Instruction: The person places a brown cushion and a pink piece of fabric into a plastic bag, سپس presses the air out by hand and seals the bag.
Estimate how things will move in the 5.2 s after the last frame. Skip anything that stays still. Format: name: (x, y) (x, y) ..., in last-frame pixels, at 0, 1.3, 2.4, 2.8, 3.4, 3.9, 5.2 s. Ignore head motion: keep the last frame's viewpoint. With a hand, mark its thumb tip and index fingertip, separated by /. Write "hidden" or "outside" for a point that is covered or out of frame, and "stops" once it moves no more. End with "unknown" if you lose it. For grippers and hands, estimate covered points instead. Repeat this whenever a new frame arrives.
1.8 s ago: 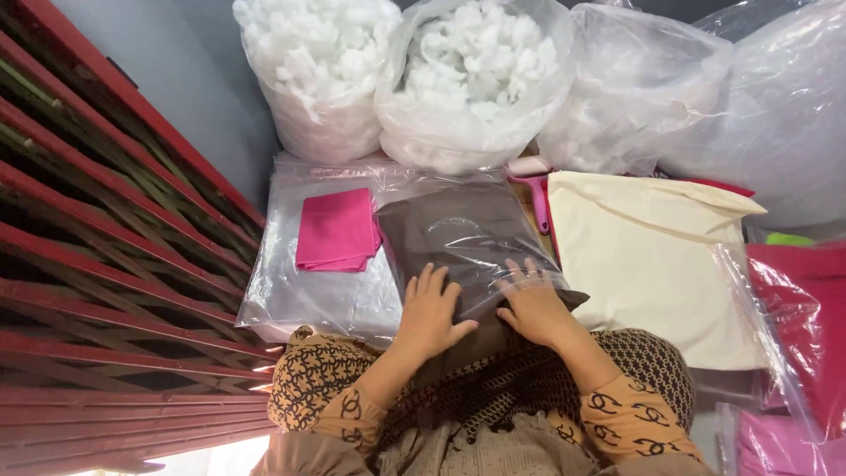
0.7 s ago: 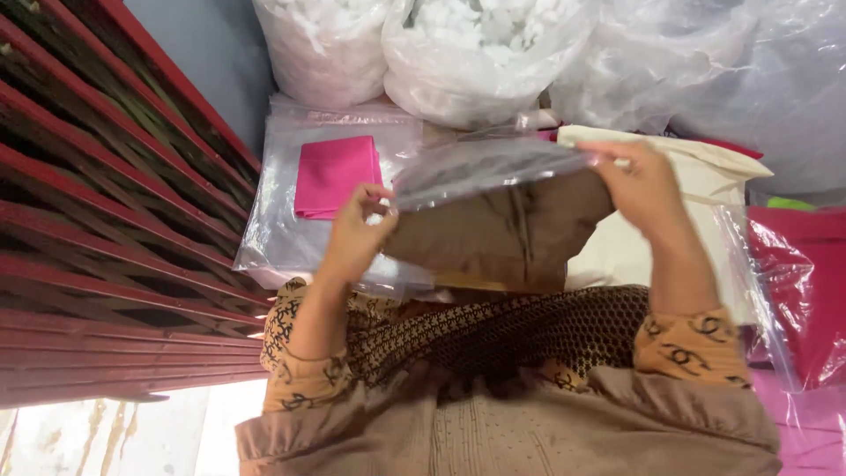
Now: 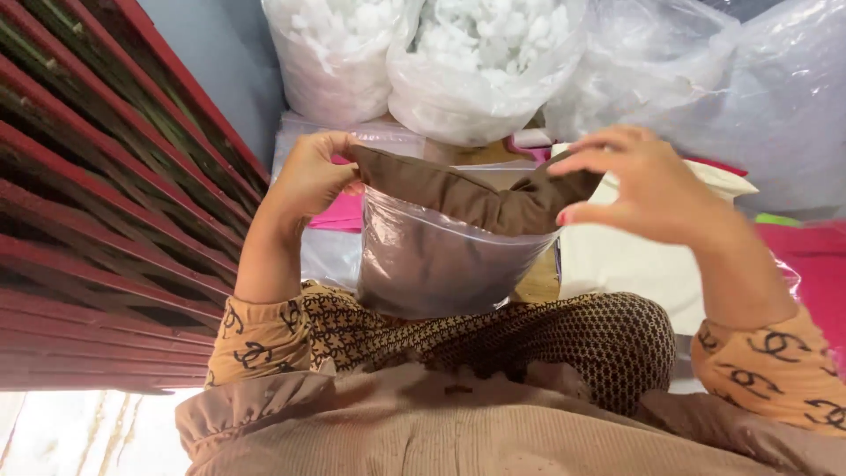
brown cushion: (452, 231) (446, 245) (476, 245) (494, 248) (434, 215) (439, 226) (440, 225)
clear plastic zip bag: (447, 254) (446, 262) (475, 228) (491, 238) (442, 217) (445, 229) (446, 228)
left hand: (362, 175)/(375, 167) (400, 246)/(394, 222) (359, 174)/(356, 153) (389, 249)/(391, 205) (500, 337)/(513, 299) (435, 216)/(415, 185) (500, 305)/(499, 265)
right hand: (563, 220)/(551, 174) (523, 259)/(520, 240) (594, 162)/(591, 166) (567, 160)/(572, 168) (566, 186)/(562, 182) (459, 227)/(473, 193) (544, 253)/(539, 239)

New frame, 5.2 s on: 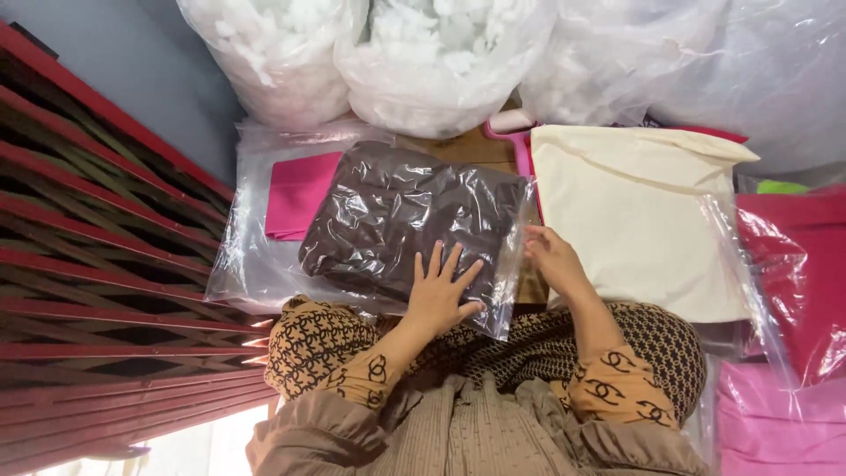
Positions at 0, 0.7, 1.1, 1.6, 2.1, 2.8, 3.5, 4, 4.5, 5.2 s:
brown cushion: (414, 227) (408, 229) (405, 226) (405, 232) (405, 230) (404, 230) (416, 245) (393, 242) (460, 141) (468, 234)
clear plastic zip bag: (420, 230) (418, 230) (415, 229) (413, 234) (412, 231) (411, 230) (421, 248) (393, 245) (460, 139) (470, 233)
left hand: (484, 306)/(480, 263) (452, 283)/(468, 267) (451, 287)/(468, 273) (447, 293)/(464, 276) (438, 283)/(456, 260) (440, 282)/(457, 259) (405, 252)/(399, 235) (335, 205)/(314, 186) (378, 226)/(341, 169) (417, 211)/(404, 202)
right hand: (525, 247)/(520, 232) (472, 292)/(468, 286) (471, 286)/(471, 275) (477, 276)/(472, 264) (488, 273)/(484, 253) (480, 250)/(478, 241) (549, 265)/(549, 262) (431, 198)/(432, 193) (473, 128)/(447, 135) (403, 199)/(405, 180)

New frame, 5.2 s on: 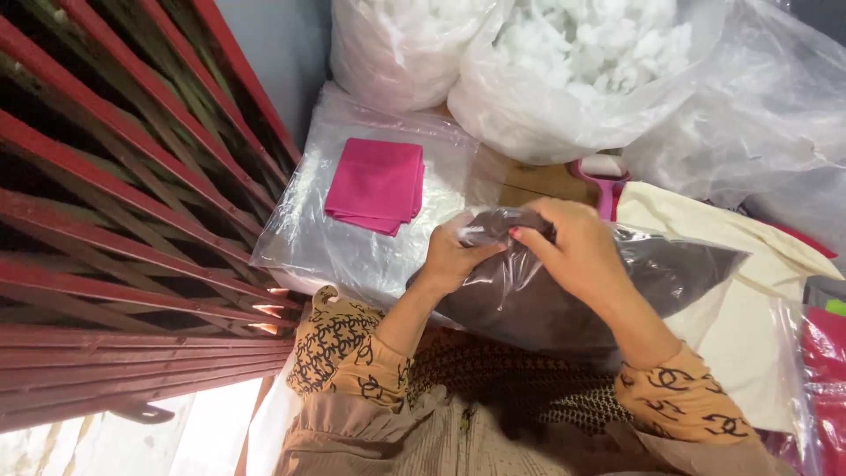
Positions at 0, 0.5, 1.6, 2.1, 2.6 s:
brown cushion: (568, 288) (573, 285) (539, 287) (706, 231) (660, 265)
clear plastic zip bag: (571, 288) (575, 285) (537, 284) (706, 229) (660, 261)
left hand: (515, 246)/(500, 232) (497, 236)/(490, 221) (432, 204)/(430, 194) (436, 217)/(438, 188) (489, 250)/(497, 224)
right hand: (512, 234)/(518, 214) (538, 230)/(534, 203) (638, 285)/(657, 263) (775, 222)/(805, 196) (672, 303)/(694, 220)

